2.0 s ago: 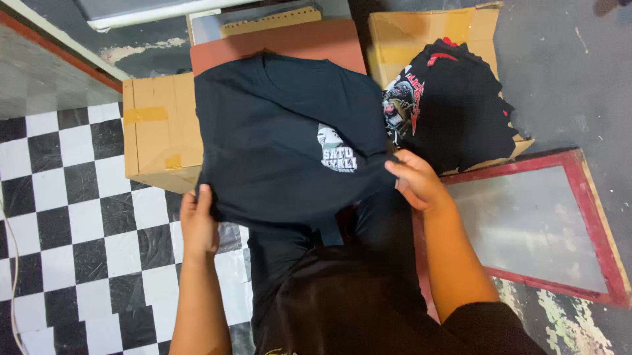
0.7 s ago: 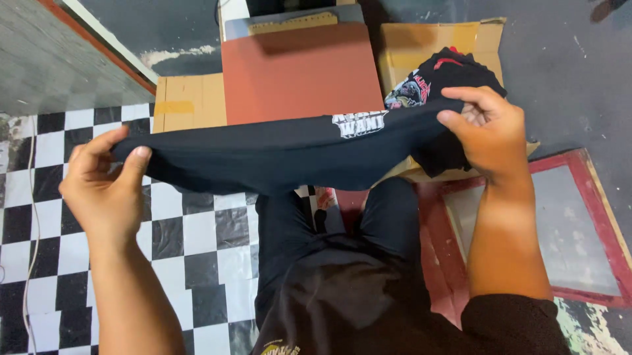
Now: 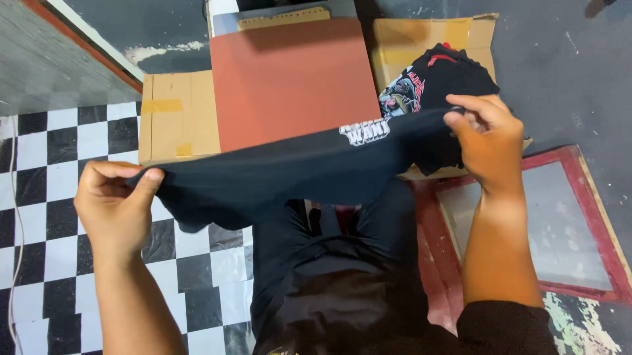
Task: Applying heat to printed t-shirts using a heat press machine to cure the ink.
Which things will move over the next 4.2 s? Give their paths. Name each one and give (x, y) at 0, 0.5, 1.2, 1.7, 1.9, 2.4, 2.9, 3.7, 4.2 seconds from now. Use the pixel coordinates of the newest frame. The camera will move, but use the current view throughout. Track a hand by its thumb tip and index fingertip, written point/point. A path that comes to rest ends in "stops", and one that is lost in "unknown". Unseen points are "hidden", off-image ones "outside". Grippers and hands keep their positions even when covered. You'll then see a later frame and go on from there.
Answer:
black t-shirt with white Satu Nyali logo: (301, 170) (290, 169) (341, 156) (357, 194) (360, 201) (363, 203) (365, 208) (368, 209) (357, 210)
left hand: (158, 171)/(135, 175) (142, 166)/(127, 167) (324, 144)/(319, 139) (381, 141)/(384, 128) (379, 144)/(383, 131) (370, 144)/(385, 132) (377, 166)/(376, 150) (315, 193)/(316, 170) (297, 207)/(283, 201)
right hand: (447, 118)/(451, 100) (452, 117)/(448, 118) (372, 135)/(382, 127) (393, 136)/(395, 126) (393, 140)/(397, 131) (382, 145)/(385, 127) (379, 151)/(381, 136) (389, 175)/(384, 165) (396, 180)/(396, 177)

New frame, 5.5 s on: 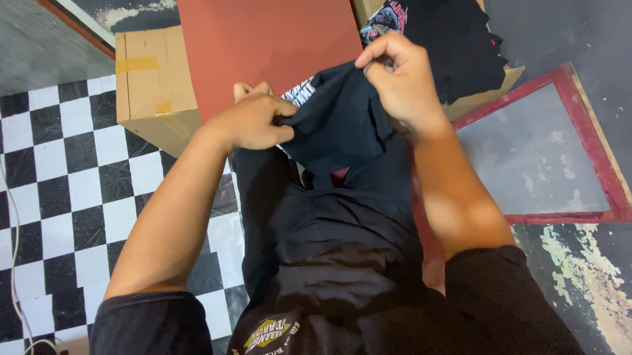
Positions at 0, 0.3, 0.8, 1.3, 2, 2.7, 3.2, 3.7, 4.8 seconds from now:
black t-shirt with white Satu Nyali logo: (334, 116) (325, 126) (309, 124) (304, 133) (309, 130) (299, 118) (215, 101) (126, 153) (144, 61)
left hand: (287, 136)/(295, 119) (286, 138)/(260, 121) (259, 97)/(249, 111) (253, 114)/(241, 95) (246, 116)/(248, 107) (231, 122)/(230, 96) (113, 81)/(96, 75) (14, 114)/(2, 102) (156, 125)/(154, 121)
right hand: (365, 65)/(363, 64) (372, 78)/(366, 76) (361, 94)/(354, 92) (348, 103)/(340, 98) (351, 90)/(344, 87) (361, 67)/(349, 59) (258, 40)/(242, 26) (156, 84)/(147, 78) (218, 90)/(216, 86)

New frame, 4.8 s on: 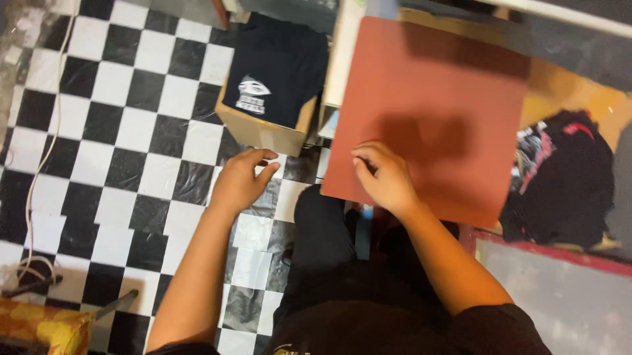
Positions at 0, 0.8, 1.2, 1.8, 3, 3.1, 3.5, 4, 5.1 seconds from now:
black Metallica t-shirt: (561, 179) (561, 179) (593, 167) (626, 174) (453, 216) (458, 220) (447, 206) (424, 203) (417, 154)
left hand: (278, 165)/(274, 157) (442, 182)/(440, 170) (463, 191)/(462, 179) (467, 199)/(468, 189) (423, 155)/(434, 161) (437, 157)/(452, 163) (463, 205)/(462, 183) (384, 167)/(384, 155) (337, 106)/(330, 72)
right hand: (355, 160)/(354, 153) (509, 181)/(513, 176) (506, 156)/(528, 146) outside (554, 197)/(539, 190) (507, 229)/(514, 197) (477, 220)/(485, 205) (492, 205)/(487, 194) (530, 141)/(548, 125)

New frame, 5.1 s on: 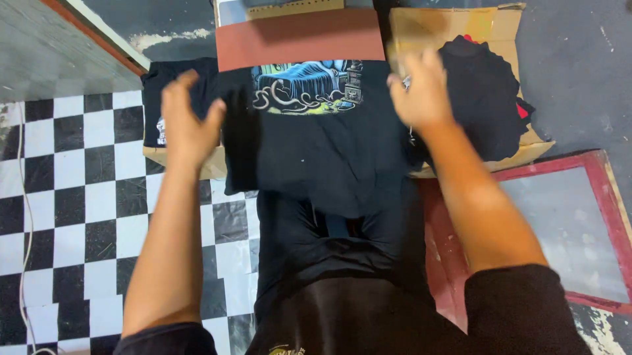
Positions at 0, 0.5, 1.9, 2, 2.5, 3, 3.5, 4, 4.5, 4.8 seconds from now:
black Metallica t-shirt: (311, 123) (313, 121) (314, 123) (309, 121) (325, 124) (327, 137) (318, 136) (317, 158) (320, 138) (314, 139)
left hand: (218, 103)/(194, 75) (254, 166)/(227, 149) (225, 141)/(201, 129) (210, 138)/(181, 129) (303, 185)/(269, 122) (261, 148)/(254, 132) (218, 129)/(208, 133) (195, 101)/(194, 106) (257, 142)/(249, 125) (232, 83)/(218, 82)
right hand: (392, 80)/(398, 62) (345, 176)/(350, 159) (327, 176)/(323, 151) (342, 168)/(339, 150) (344, 160)/(346, 145) (362, 193)/(341, 167) (394, 162)/(393, 149) (399, 85)/(405, 74) (366, 155)/(372, 132) (365, 144)/(369, 127)

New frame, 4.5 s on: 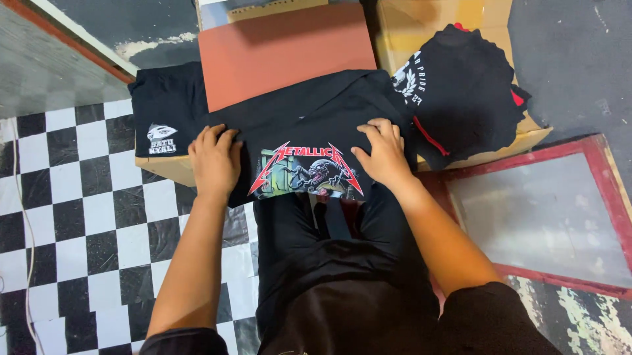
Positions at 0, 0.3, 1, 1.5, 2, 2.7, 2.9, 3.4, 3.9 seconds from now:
black Metallica t-shirt: (306, 138) (300, 140) (300, 140) (301, 138) (310, 160) (306, 155) (304, 156) (305, 145) (297, 160)
left hand: (242, 146)/(232, 129) (209, 88)/(195, 88) (226, 158)/(196, 136) (220, 172)/(218, 168) (250, 236)/(251, 229) (196, 201)/(202, 192) (232, 189)/(206, 171) (269, 169)/(260, 158) (284, 170)/(280, 130)
right hand: (354, 153)/(359, 128) (352, 141)/(355, 123) (364, 149)/(389, 124) (376, 142)/(383, 129) (396, 171)/(395, 161) (369, 141)/(373, 123) (375, 143)/(382, 135) (376, 139)/(381, 127) (384, 161)/(387, 151)

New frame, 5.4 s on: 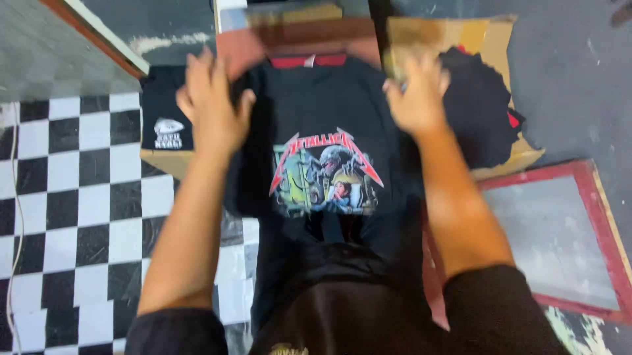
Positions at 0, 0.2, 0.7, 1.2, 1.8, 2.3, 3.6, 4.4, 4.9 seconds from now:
black Metallica t-shirt: (321, 148) (317, 150) (315, 152) (318, 165) (311, 89) (310, 103) (308, 116) (304, 124) (305, 115)
left hand: (249, 94)/(222, 57) (243, 152)/(217, 131) (230, 180)/(228, 180) (199, 172)/(204, 157) (197, 78)/(148, 49) (261, 167)/(250, 169) (214, 167)/(213, 164) (209, 167)/(210, 167) (216, 178)/(220, 182)
right hand: (388, 84)/(401, 55) (386, 144)/(394, 130) (392, 160)/(402, 157) (422, 139)/(427, 137) (412, 51)/(433, 28) (367, 143)/(387, 135) (386, 163)/(389, 150) (379, 219)/(380, 208) (388, 148)/(399, 147)

